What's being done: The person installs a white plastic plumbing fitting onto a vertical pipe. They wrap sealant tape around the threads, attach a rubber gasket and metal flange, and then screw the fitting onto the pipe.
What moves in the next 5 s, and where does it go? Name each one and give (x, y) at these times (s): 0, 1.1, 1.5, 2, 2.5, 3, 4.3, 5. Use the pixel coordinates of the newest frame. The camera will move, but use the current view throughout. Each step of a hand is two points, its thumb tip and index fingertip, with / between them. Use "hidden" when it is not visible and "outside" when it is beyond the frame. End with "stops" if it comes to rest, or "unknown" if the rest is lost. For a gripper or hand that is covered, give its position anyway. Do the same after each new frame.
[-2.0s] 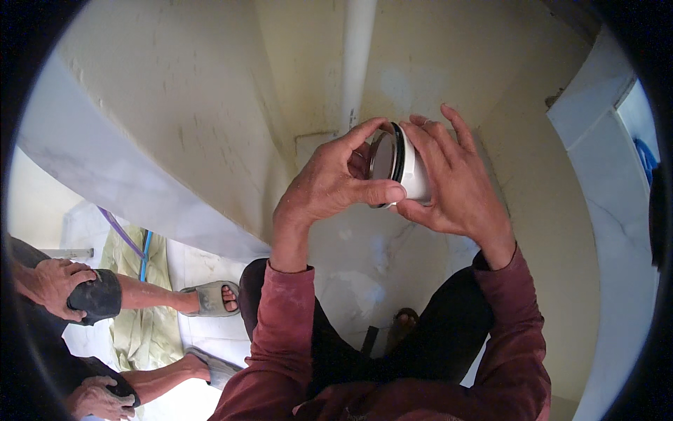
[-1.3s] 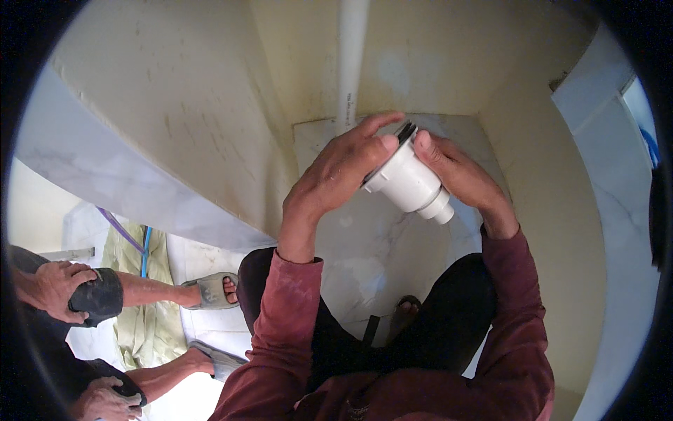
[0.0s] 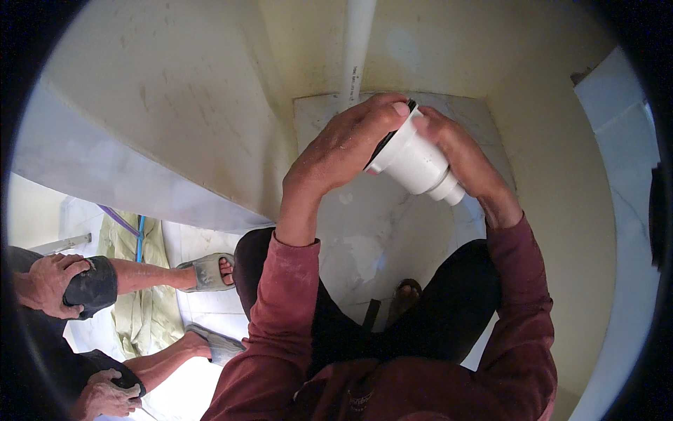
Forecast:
white plastic drain fitting with metal flange: (415, 160) (412, 163) (410, 143) (413, 151) (401, 157) (415, 156) (410, 166) (421, 153)
left hand: (398, 106)/(402, 112) (402, 109)/(402, 115) (401, 114)/(400, 111) (397, 102)/(399, 98) (390, 100)/(393, 110) (400, 105)/(403, 116) (396, 109)/(396, 121) (411, 105)/(402, 112)
right hand: (408, 128)/(404, 118) (406, 141)/(405, 114) (387, 161)/(417, 104) (414, 129)/(418, 106) (401, 141)/(407, 123) (415, 118)/(407, 126) (402, 152)/(395, 140) (403, 162)/(408, 121)

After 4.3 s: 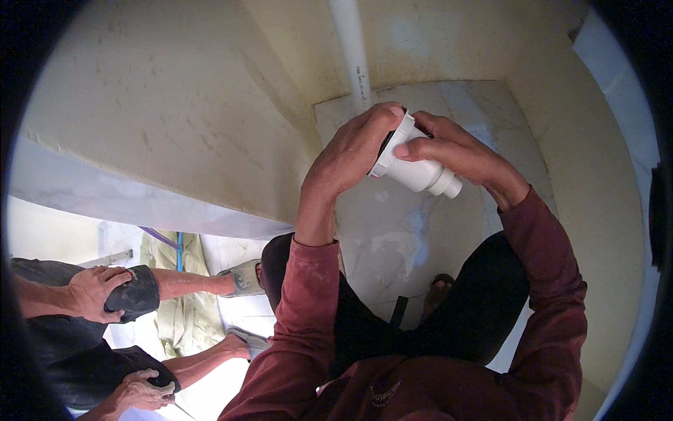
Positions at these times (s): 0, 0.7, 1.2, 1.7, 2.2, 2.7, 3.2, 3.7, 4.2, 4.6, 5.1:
white plastic drain fitting with metal flange: (414, 162) (423, 147) (429, 167) (418, 156) (423, 129) (436, 144) (436, 139) (432, 146) (444, 151) (410, 125) (388, 114)
white plastic locknut ring: (393, 145) (404, 142) (410, 157) (391, 144) (405, 124) (414, 131) (424, 131) (418, 135) (430, 134) (393, 111) (371, 104)
black rubber gasket ring: (387, 141) (393, 143) (399, 159) (390, 131) (395, 123) (408, 123) (421, 126) (416, 122) (430, 120) (385, 102) (363, 96)
left hand: (389, 108)/(397, 119) (402, 102)/(402, 109) (413, 111)/(408, 118) (401, 103)/(406, 91) (396, 85)/(404, 92) (410, 97)/(412, 95) (377, 99)/(397, 66) (416, 136)/(421, 73) (430, 130)/(439, 79) (388, 94)/(393, 63) (359, 99)/(358, 60)
right hand: (400, 150)/(400, 137) (402, 160)/(409, 117) (413, 150)/(403, 129) (411, 132)/(408, 113) (404, 143)/(410, 96) (416, 142)/(418, 110) (440, 104)/(415, 100) (432, 123)/(403, 113) (435, 138)/(410, 118) (398, 150)/(416, 80) (399, 143)/(397, 99)

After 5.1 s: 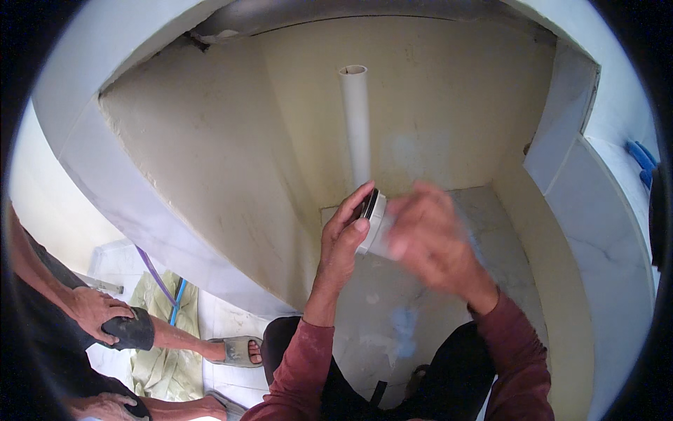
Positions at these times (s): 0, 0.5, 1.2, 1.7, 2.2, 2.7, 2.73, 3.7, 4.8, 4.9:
white plastic drain fitting with metal flange: (385, 228) (349, 219) (330, 204) (327, 208) (333, 220) (345, 225) (348, 225) (332, 209) (346, 214) (346, 215)
white plastic locknut ring: (373, 223) (336, 214) (319, 201) (307, 208) (310, 215) (323, 220) (326, 219) (307, 211) (335, 211) (340, 213)
black rubber gasket ring: (368, 214) (329, 210) (310, 196) (299, 203) (302, 210) (315, 214) (318, 214) (299, 209) (323, 206) (322, 203)
left hand: (365, 217)/(368, 182) (321, 223)/(304, 172) (307, 198)/(293, 165) (291, 203)/(290, 170) (290, 212)/(293, 173) (305, 216)/(304, 174) (306, 214)/(306, 173) (285, 207)/(297, 173) (308, 208)/(311, 172) (305, 205)/(306, 174)
right hand: (390, 252)/(392, 220) (344, 195)/(344, 173) (317, 223)/(321, 201) (326, 245)/(314, 207) (316, 239)/(322, 209) (334, 225)/(342, 188) (331, 225)/(341, 189) (316, 250)/(319, 190) (328, 248)/(328, 164) (333, 245)/(331, 162)

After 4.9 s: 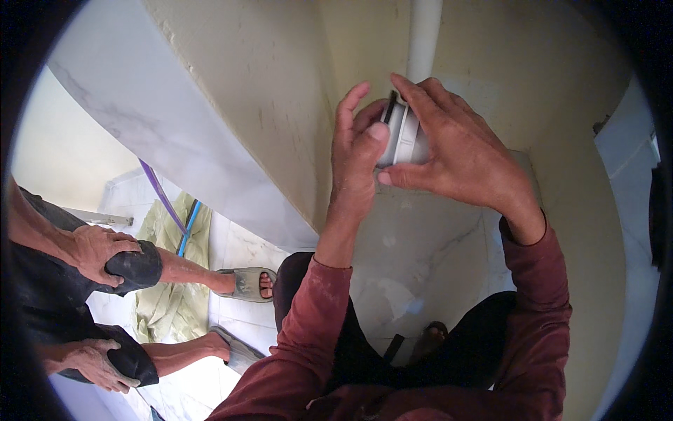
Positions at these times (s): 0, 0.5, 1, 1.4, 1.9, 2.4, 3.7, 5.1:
white plastic drain fitting with metal flange: (412, 141) (399, 133) (423, 135) (420, 120) (399, 115) (390, 117) (380, 113) (406, 103)
white plastic locknut ring: (406, 137) (482, 195) (451, 266) stops
black rubber gasket ring: (385, 122) (348, 130) (380, 135) (394, 127) (387, 122) (423, 98) (512, 119) (491, 121)
left hand: (369, 120)/(364, 87) (326, 115)/(356, 82) (365, 117)/(376, 88) (386, 121)/(378, 90) (363, 123)/(349, 94) (407, 142)/(353, 97) (307, 120)/(375, 85) (343, 112)/(382, 109)
right hand: (392, 174)/(402, 77) (477, 212)/(485, 169) (493, 176)/(494, 169) (412, 168)/(427, 154) (427, 144)/(427, 138) (460, 107)/(468, 95) (451, 162)/(446, 143) (440, 156)/(441, 137)

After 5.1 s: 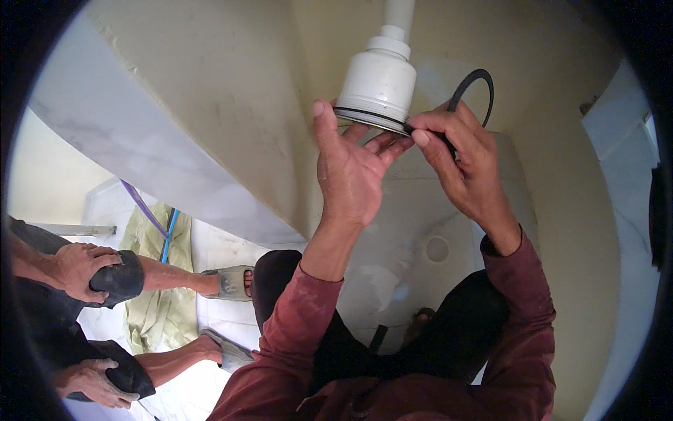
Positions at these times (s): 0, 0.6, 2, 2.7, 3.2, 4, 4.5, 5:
white plastic drain fitting with metal flange: (377, 88) (406, 93) (441, 128) outside hidden hidden hidden hidden
black rubber gasket ring: (470, 103) (503, 103) (515, 121) (533, 10) (486, 56) (457, 10) (463, 15) (464, 12)
left hand: (310, 102)/(353, 96) (374, 107)/(358, 90) (412, 119)/(385, 95) unknown
right hand: (416, 142)/(416, 122) (448, 116)/(455, 107) (489, 120)/(480, 116) outside (497, 46)/(491, 35) (481, 23)/(480, 15) (487, 27)/(487, 18) (495, 1)/(474, 6)

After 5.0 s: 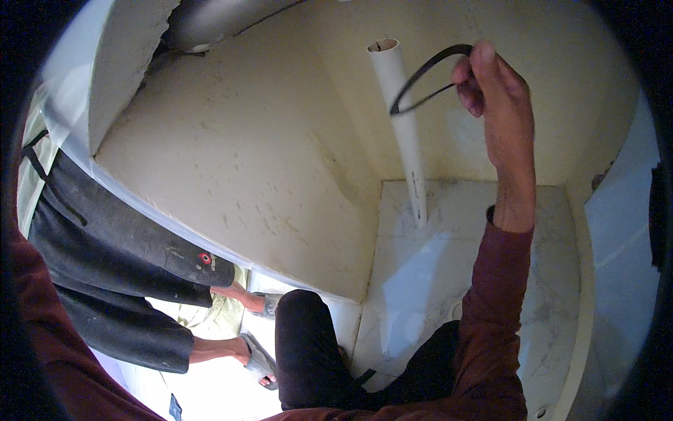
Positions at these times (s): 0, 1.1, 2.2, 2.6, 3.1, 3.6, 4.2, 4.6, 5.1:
white plastic drain fitting with metal flange: hidden (351, 1) (360, 11) (351, 2) (355, 7) (357, 13) (365, 16) (358, 20) hidden
black rubber gasket ring: (433, 79) (374, 87) (400, 99) (420, 72) (417, 88) (427, 68) (403, 69) (400, 74) hidden
left hand: (142, 64)/(136, 63) (133, 68)/(135, 70) (363, 8)/(343, 9) outside/(330, 1) outside outside/(345, 0) (360, 4)/(353, 11) outside/(351, 4) unknown
right hand: (461, 52)/(448, 65) (346, 30)/(368, 24) (408, 62)/(416, 58) (446, 56)/(448, 36) (445, 62)/(447, 37) (451, 58)/(441, 39) (437, 100)/(417, 80) (432, 116)/(414, 96) (408, 68)/(396, 55)

